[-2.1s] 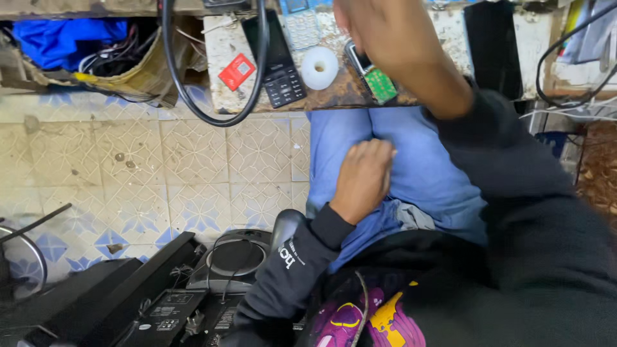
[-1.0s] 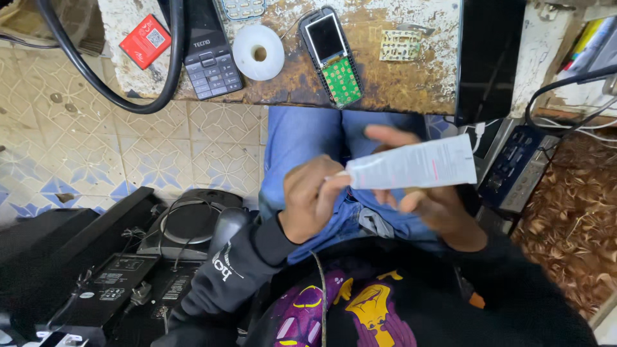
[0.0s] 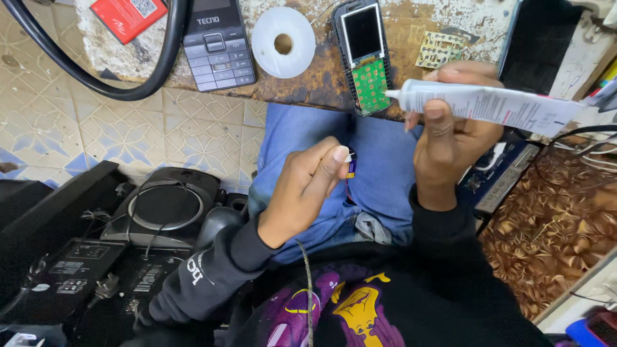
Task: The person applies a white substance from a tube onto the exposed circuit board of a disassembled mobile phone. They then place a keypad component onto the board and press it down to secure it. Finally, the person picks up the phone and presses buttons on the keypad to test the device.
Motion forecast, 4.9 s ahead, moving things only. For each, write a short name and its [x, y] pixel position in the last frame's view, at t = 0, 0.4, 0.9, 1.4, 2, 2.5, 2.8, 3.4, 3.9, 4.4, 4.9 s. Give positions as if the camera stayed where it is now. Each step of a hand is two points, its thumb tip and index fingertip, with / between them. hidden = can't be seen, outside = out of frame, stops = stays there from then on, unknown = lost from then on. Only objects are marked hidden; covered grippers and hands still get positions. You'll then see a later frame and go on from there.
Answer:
white glue tube: [485, 104] [455, 108] [448, 118] [439, 122] [434, 121] [514, 88] [502, 83] [447, 88] [443, 92] [443, 90] [477, 81]
left hand: [342, 151]/[342, 181] [346, 156]/[347, 179] [347, 158]/[345, 179] [347, 160]/[344, 179] [349, 156]/[348, 175] [351, 162]/[344, 180] stops
right hand: [438, 105]/[442, 83] [411, 104]/[422, 82] [409, 107]/[419, 90] [403, 106]/[411, 96] [399, 97]/[413, 88] [481, 88]/[479, 71] [453, 76]/[463, 64] [406, 73]/[421, 68] [404, 79]/[419, 67] [403, 76]/[417, 64] [432, 64]/[442, 58]

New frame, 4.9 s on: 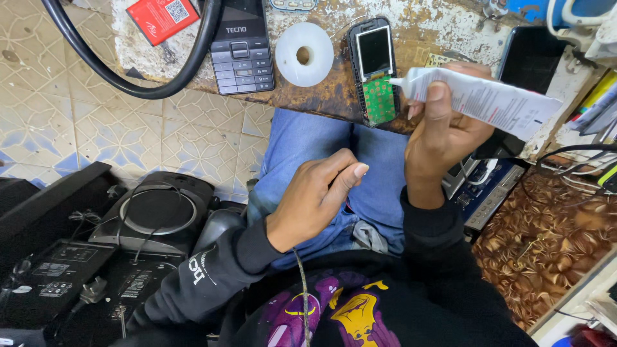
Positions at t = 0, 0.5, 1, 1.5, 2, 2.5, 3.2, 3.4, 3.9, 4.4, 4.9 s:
white glue tube: [477, 99] [478, 104] [462, 106] [456, 109] [513, 103] [482, 118] [470, 122] [469, 123] [500, 123] [472, 127] [470, 130]
right hand: [438, 82]/[446, 78] [441, 93]/[447, 81] [430, 93]/[441, 79] [429, 93]/[438, 83] [481, 92]/[484, 80] [445, 109]/[455, 104] [438, 108]/[448, 102] [439, 108]/[446, 102] [461, 115]/[470, 109] [437, 117]/[449, 109] [437, 120]/[449, 113]

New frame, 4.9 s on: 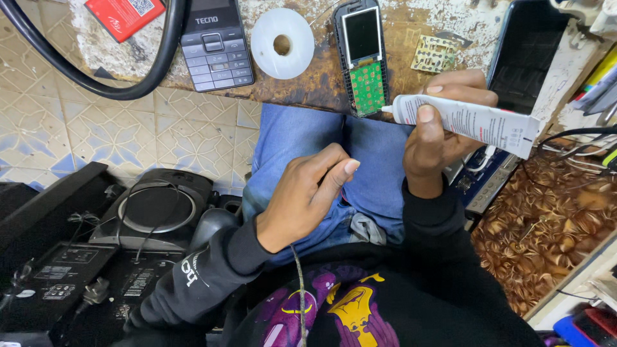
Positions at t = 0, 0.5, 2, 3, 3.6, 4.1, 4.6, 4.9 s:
white glue tube: [464, 118] [460, 122] [438, 116] [436, 111] [442, 110] [499, 105] [459, 109] [447, 106]
right hand: [427, 109]/[441, 100] [422, 108]/[444, 103] [400, 102]/[416, 92] [397, 93]/[416, 82] [403, 93]/[422, 84] [460, 95]/[477, 83] [423, 98]/[441, 88] [412, 93]/[429, 85]

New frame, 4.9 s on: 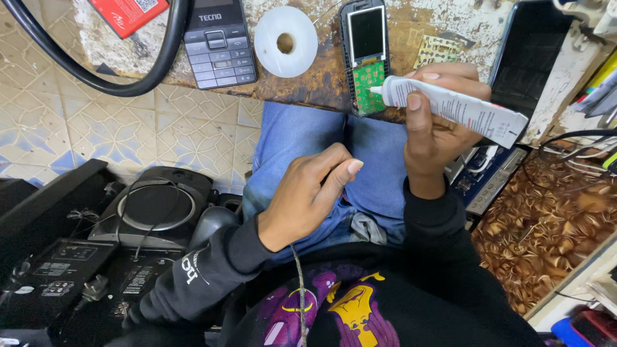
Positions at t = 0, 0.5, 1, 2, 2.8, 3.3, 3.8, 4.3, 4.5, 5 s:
white glue tube: [451, 106] [451, 105] [488, 97] [439, 102] [452, 103] [448, 104] [476, 105] [477, 102] [467, 102] [454, 104]
right hand: [417, 92]/[434, 85] [418, 92]/[433, 85] [450, 87]/[478, 74] [408, 93]/[426, 80] [415, 94]/[432, 84] [414, 94]/[429, 84] [435, 106]/[454, 90] [434, 103]/[445, 91] [428, 99]/[432, 89] [418, 100]/[426, 85]

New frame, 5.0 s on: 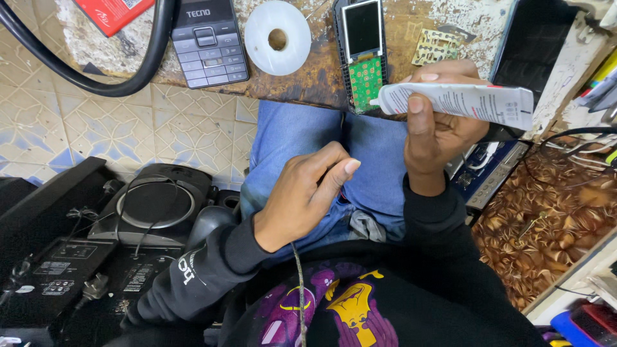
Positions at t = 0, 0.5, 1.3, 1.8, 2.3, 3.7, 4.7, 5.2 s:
white glue tube: [454, 100] [506, 113] [462, 221] [462, 219] [479, 237] [443, 185] [361, 193] [380, 189]
small white tube cap: hidden [349, 160] [364, 284] [363, 278] [370, 268] [373, 208] [318, 199] [341, 196]
left hand: [353, 165]/[344, 182] [355, 165]/[348, 168] [361, 279]/[360, 264] [357, 276]/[368, 260] [367, 257]/[350, 252] [379, 223]/[366, 211] [332, 214]/[298, 194] [332, 149]/[322, 147]
right hand: [417, 96]/[425, 80] [491, 113]/[491, 94] [439, 233]/[444, 213] [432, 229]/[441, 212] [436, 237]/[450, 224] [416, 175]/[428, 170] [428, 99]/[461, 73] [431, 52]/[447, 36]

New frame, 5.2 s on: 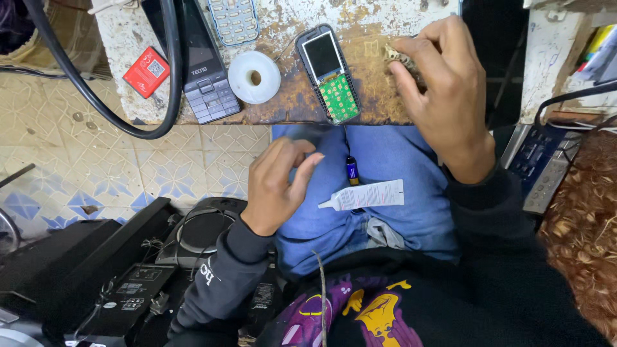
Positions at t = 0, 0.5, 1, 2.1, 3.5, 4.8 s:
cream keypad dome sheet: [401, 60] [385, 97] [374, 97] [375, 94] [372, 97] [351, 110]
left hand: [319, 155]/[312, 156] [319, 146]/[317, 138] [353, 152]/[346, 114] [363, 148]/[344, 103] [359, 147]/[340, 103] [320, 129]/[315, 105]
right hand: [394, 59]/[400, 43] [385, 99]/[376, 86] [370, 91]/[362, 92] [369, 88]/[365, 88] [366, 92]/[362, 92] [356, 108]/[376, 95]

